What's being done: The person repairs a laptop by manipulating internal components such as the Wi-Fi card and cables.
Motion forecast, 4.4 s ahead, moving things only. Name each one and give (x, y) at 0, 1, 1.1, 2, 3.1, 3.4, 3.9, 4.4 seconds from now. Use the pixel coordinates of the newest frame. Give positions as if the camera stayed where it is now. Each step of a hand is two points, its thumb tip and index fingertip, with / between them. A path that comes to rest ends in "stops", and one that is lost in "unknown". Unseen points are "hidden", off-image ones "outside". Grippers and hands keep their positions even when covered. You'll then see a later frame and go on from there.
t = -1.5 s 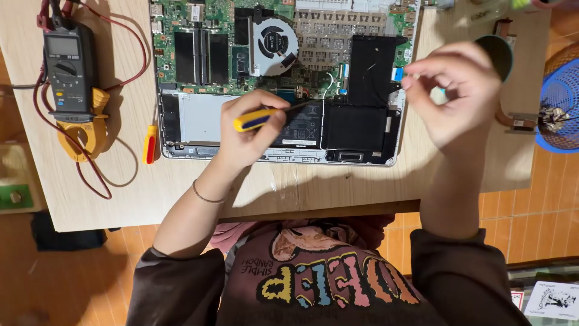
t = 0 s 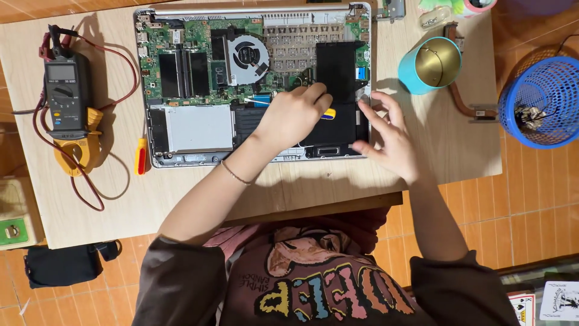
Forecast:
yellow and blue screwdriver: (326, 114) (316, 114) (316, 115) (315, 113) (318, 115) (318, 114) (319, 115) (272, 126)
thin black antenna cable: hidden (337, 97) (337, 97) (335, 98) (334, 102) (333, 103) (331, 104) (328, 106)
left hand: (314, 109)/(325, 97) (307, 107)/(317, 92) (306, 108)/(317, 93) (305, 105)/(317, 90) (308, 114)/(321, 98) (308, 113)/(320, 98) (310, 112)/(321, 97) (296, 90)/(295, 78)
right hand: (353, 146)/(360, 105) (358, 113)/(354, 100) (357, 113)/(353, 100) (358, 120)/(349, 103) (359, 124)/(344, 105) (360, 125)/(342, 105) (358, 125)/(343, 105) (345, 110)/(342, 107)

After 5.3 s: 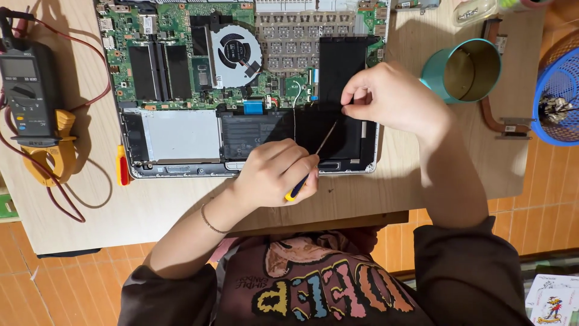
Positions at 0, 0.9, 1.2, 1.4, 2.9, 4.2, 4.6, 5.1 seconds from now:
yellow and blue screwdriver: (307, 171) (306, 169) (301, 172) (301, 173) (297, 173) (310, 109) (317, 107) (317, 103)
thin black antenna cable: (339, 109) (335, 109) (335, 108) (331, 108) (324, 109) (318, 108) (318, 106) (318, 104)
left hand: (315, 166)/(311, 162) (314, 165)/(313, 158) (308, 163)/(307, 158) (309, 164)/(306, 158) (304, 167)/(300, 164) (305, 102)/(306, 101) (311, 93)/(307, 94) (302, 92)/(299, 92)
right hand: (349, 111)/(347, 101) (343, 112)/(348, 102) (342, 109)/(350, 102) (336, 113)/(345, 99) (327, 116)/(343, 101) (322, 112)/(335, 99) stops

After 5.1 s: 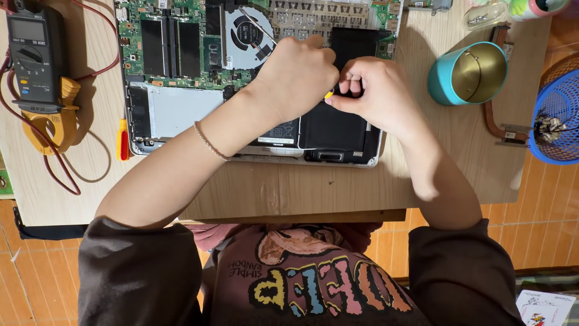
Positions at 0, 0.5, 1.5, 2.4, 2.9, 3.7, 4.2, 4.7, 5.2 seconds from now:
yellow and blue screwdriver: (327, 93) (280, 141) (287, 152) (282, 149) (285, 149) (285, 152) (282, 147) (283, 150) (288, 153)
left hand: (312, 81)/(310, 81) (330, 129)/(312, 90) (291, 153)/(292, 143) (285, 145)/(287, 139) (291, 147)/(292, 138) (293, 148)/(294, 139) (302, 143)/(291, 135) (297, 140)/(297, 132) (300, 141)/(301, 136)
right hand: (331, 101)/(345, 89) (334, 96)/(337, 86) (325, 99)/(323, 90) (329, 94)/(332, 87) (330, 93)/(337, 86) (326, 97)/(328, 87) stops

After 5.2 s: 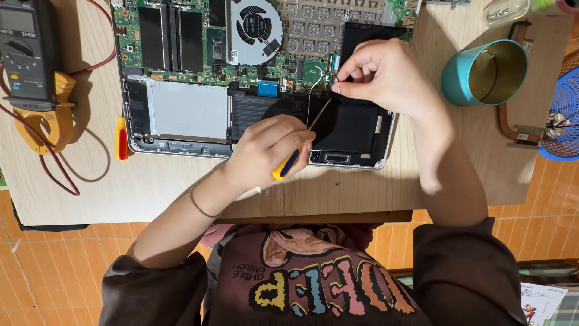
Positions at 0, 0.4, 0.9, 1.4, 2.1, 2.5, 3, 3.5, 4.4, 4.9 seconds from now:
yellow and blue screwdriver: (295, 154) (299, 163) (296, 152) (299, 156) (82, 178) (96, 188) (105, 151) (82, 151) (144, 204) (106, 151)
opened laptop: (262, 65) (262, 65) (262, 65) (262, 65) (262, 65) (272, 67) (272, 77) (285, 74) (306, 123) (305, 115)
thin black antenna cable: (332, 81) (330, 83) (329, 80) (331, 76) (327, 92) hidden hidden hidden hidden hidden
left hand: (307, 141)/(309, 137) (310, 153)/(314, 141) (310, 140)/(311, 135) (313, 142)/(315, 137) (117, 149)/(104, 150) (122, 154)/(112, 152) (134, 122)/(120, 123) (108, 106)/(101, 114) (166, 169)/(154, 167) (115, 136)/(114, 123)
right hand: (337, 89)/(341, 83) (335, 92)/(340, 81) (335, 87)/(339, 76) (336, 77)/(344, 72) (425, 145)/(443, 115) (400, 114)/(428, 88) (390, 82)/(390, 78) (416, 85)/(414, 70) (413, 112)/(442, 94) (411, 112)/(440, 93)

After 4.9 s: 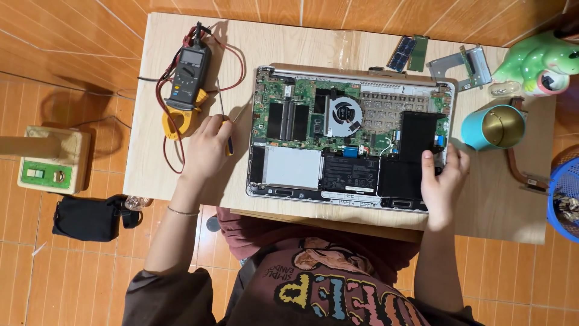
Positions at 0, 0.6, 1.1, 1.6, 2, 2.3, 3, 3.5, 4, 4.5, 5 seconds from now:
yellow and blue screwdriver: (227, 136) (240, 115) (254, 110) (272, 104) stops
L-shaped green connector board: (469, 65) (469, 65) (469, 65) (469, 65) (469, 65) (469, 65) (469, 65) (469, 65) (450, 55) (409, 41) (311, 50)
dark blue RAM stick: (401, 53) (401, 53) (401, 53) (398, 36) (398, 33) (399, 31) (399, 26) (396, 27) (382, 43) stops
left hand: (224, 139)/(229, 129) (227, 124)/(237, 116) (322, 74)/(327, 65) (393, 46)/(383, 32) (392, 42)/(403, 36) (398, 48)/(417, 50) (376, 70)/(384, 58) (376, 71)/(377, 68) (430, 65)/(428, 59) (391, 48)/(398, 33) (300, 55)/(302, 42)
right hand: (425, 154)/(446, 144) (416, 156)/(446, 145) (420, 152)/(450, 137) (421, 152)/(449, 136) (424, 151)/(451, 136) (426, 151)/(452, 136) (415, 160)/(450, 144) (419, 164)/(449, 151) (356, 215)/(374, 177) (353, 208)/(373, 171) (354, 208)/(374, 171)

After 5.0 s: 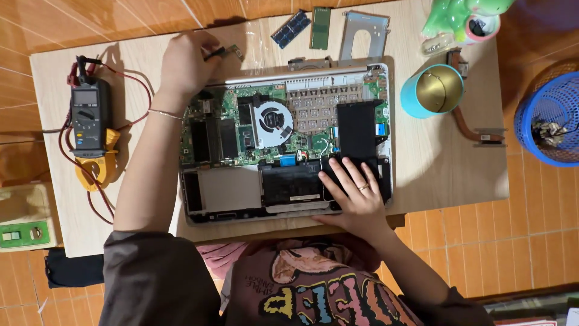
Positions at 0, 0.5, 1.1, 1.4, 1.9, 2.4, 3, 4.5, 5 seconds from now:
Wi-Fi card with white label: (463, 69) (463, 69) (463, 69) (463, 69) (463, 75) (469, 99) (307, 157) stops
left hand: (217, 59)/(214, 44) (217, 143)/(213, 126) (226, 156)/(224, 147) (227, 158)/(226, 147) (230, 158)/(228, 148) (254, 170)/(254, 160) (302, 154)/(308, 142) (301, 159)/(309, 159) (301, 165)/(302, 155)
right hand: (312, 213)/(321, 173) (315, 216)/(322, 174) (443, 107)/(448, 92) (468, 84)/(477, 73) (455, 85)/(465, 70) (457, 102)/(467, 92) (320, 167)/(325, 143) (330, 159)/(336, 156) (329, 161)/(326, 143)

